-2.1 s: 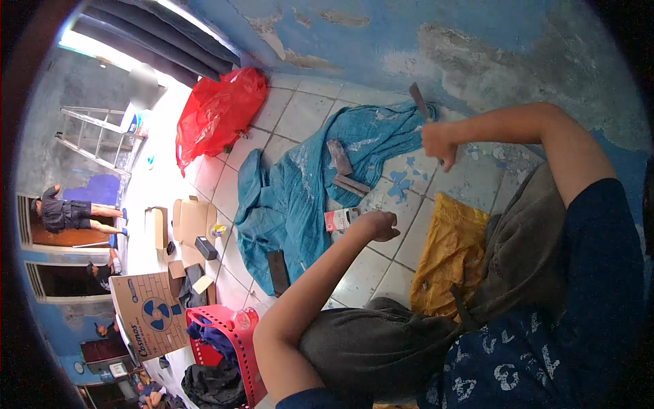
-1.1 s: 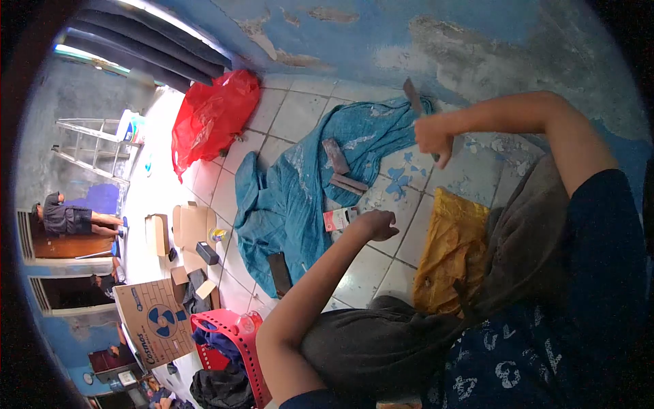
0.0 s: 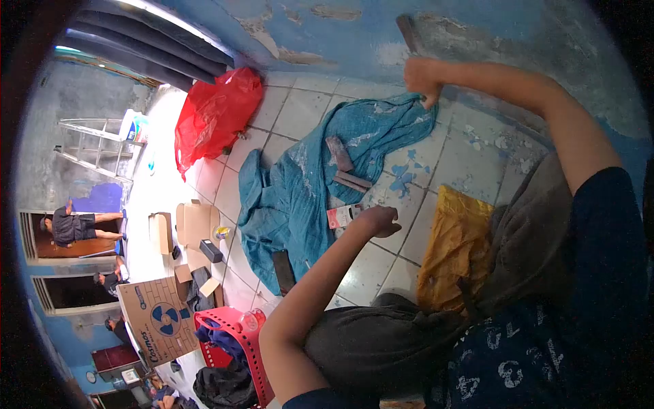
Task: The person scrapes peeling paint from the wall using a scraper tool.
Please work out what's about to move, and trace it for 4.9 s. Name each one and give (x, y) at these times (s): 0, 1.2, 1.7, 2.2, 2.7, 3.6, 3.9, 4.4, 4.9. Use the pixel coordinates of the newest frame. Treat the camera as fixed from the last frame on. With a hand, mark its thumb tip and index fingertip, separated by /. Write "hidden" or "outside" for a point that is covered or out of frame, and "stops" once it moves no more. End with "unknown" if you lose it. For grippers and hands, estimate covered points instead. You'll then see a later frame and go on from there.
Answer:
metal paint scraper with dark handle: (415, 54) (425, 92) (430, 101) (446, 98) (450, 103) (452, 111) (452, 114) (425, 97) (426, 67)
right hand: (430, 115)/(428, 93) (437, 144)/(435, 124) (439, 155)/(437, 132) (449, 152)/(447, 129) (459, 147)/(452, 128) (452, 150)/(450, 136) (452, 154)/(449, 138) (441, 142)/(433, 126) (434, 115)/(433, 108)

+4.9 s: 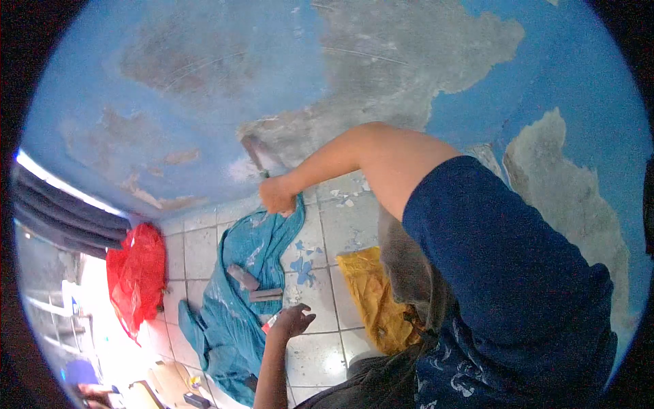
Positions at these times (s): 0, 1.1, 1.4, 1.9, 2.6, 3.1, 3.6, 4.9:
metal paint scraper with dark handle: (264, 172) (279, 203) (281, 205) (282, 207) (282, 208) (282, 206) (279, 204) (253, 174)
left hand: (315, 315)/(307, 310) (284, 280)/(278, 272) (283, 284)/(278, 277) (284, 286)/(278, 279) (284, 287)/(278, 279) (284, 292)/(279, 284) (322, 308)/(316, 299) (233, 334)/(231, 335)
right hand: (289, 209)/(286, 203) (297, 229)/(293, 229) (299, 231)/(294, 230) (300, 231)/(295, 230) (301, 235)/(297, 230) (303, 234)/(299, 228) (303, 242)/(299, 224) (283, 227)/(279, 215)

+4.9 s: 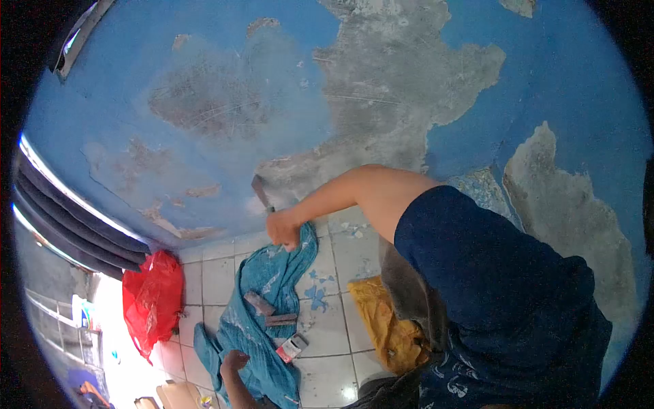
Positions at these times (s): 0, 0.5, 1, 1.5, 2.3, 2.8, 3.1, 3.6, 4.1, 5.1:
metal paint scraper with dark handle: (270, 208) (289, 225) (305, 239) (295, 223) (295, 225) (282, 207) (305, 237) (292, 213) (276, 197) (301, 237)
right hand: (297, 255)/(294, 245) (316, 261)/(312, 250) (323, 250)/(318, 245) (324, 250)/(319, 243) (319, 249)/(314, 243) (308, 244)/(304, 236) (333, 260)/(327, 251) (318, 250)/(314, 240) (307, 235)/(303, 223) (327, 264)/(321, 254)

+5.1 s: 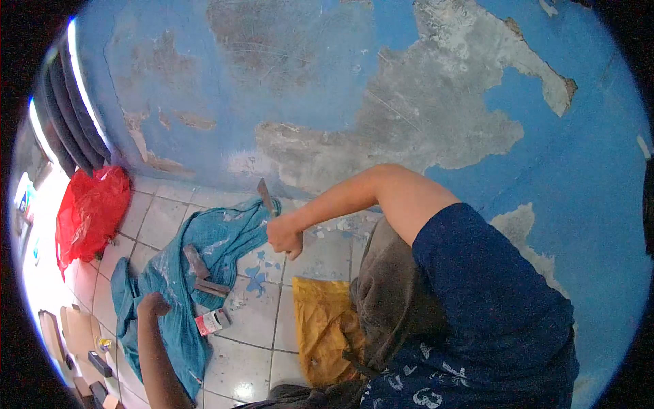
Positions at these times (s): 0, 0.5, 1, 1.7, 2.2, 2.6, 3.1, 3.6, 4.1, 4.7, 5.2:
metal paint scraper with dark handle: (273, 211) (271, 185) (261, 165) (271, 225) (241, 221) (119, 219) (171, 212) (156, 237) (149, 258) (94, 257) (214, 196)
left hand: (167, 310)/(160, 309) (168, 307)/(163, 307) (165, 308)/(161, 307) (167, 309)/(161, 308) (154, 271)/(153, 269) (141, 272)/(142, 267) (149, 316)/(148, 315) outside outside/(314, 408) outside (294, 408)/(301, 408)
right hand: (287, 248)/(284, 236) (282, 227)/(280, 217) (267, 224)/(268, 210) (284, 254)/(281, 244) (252, 269)/(246, 261) (126, 250)/(130, 231) (166, 261)/(168, 241) (165, 287)/(163, 266) (168, 304)/(161, 279) (109, 290)/(97, 266) (197, 276)/(204, 232)

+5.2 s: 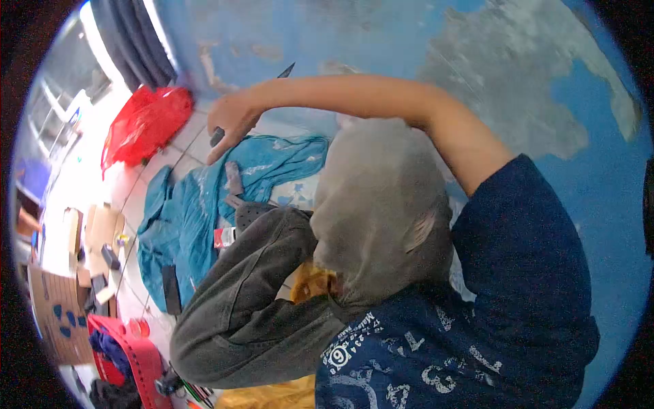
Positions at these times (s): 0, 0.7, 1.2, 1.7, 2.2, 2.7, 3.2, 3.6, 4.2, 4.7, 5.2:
metal paint scraper with dark handle: (255, 100) outside (265, 22) (260, 40) (252, 55) (247, 58) (234, 58) (246, 62) (243, 61) (242, 60) (242, 48)
left hand: (264, 341)/(273, 345) (245, 325)/(252, 331) (198, 233)/(199, 247) (244, 195)/(244, 196) (244, 205)/(238, 205) (246, 206)/(241, 204) (214, 172)/(211, 165) unknown
right hand: (216, 165)/(238, 133) outside (248, 22)/(262, 29) (245, 42)/(255, 46) (226, 68)/(230, 65) (219, 72)/(226, 70) (219, 66)/(236, 64) (232, 68)/(245, 68) (231, 67)/(242, 67) (223, 71)/(239, 69) (224, 38)/(237, 49)

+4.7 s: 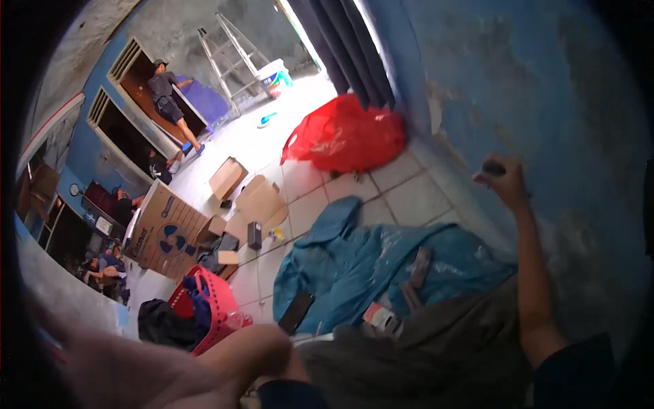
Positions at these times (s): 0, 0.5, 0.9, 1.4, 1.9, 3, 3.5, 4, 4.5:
metal paint scraper with dark handle: (498, 171) (507, 164) (498, 160) (523, 161) (492, 167) (505, 162) (523, 157) stops
left hand: (99, 362)/(60, 317) (415, 262)/(413, 247) (423, 278)/(424, 270) (422, 280)/(423, 277) (427, 285)/(428, 281) (428, 286)/(429, 282) (297, 274)/(283, 261) (288, 330)/(272, 320) (287, 340)/(265, 330)
right hand: (472, 178)/(488, 178) (487, 133)/(499, 159) (479, 138)/(489, 159) (509, 139)/(509, 150) (476, 157)/(482, 160) (492, 145)/(499, 156) (511, 139)/(515, 154) (507, 138)/(515, 154) (500, 142)/(506, 154)

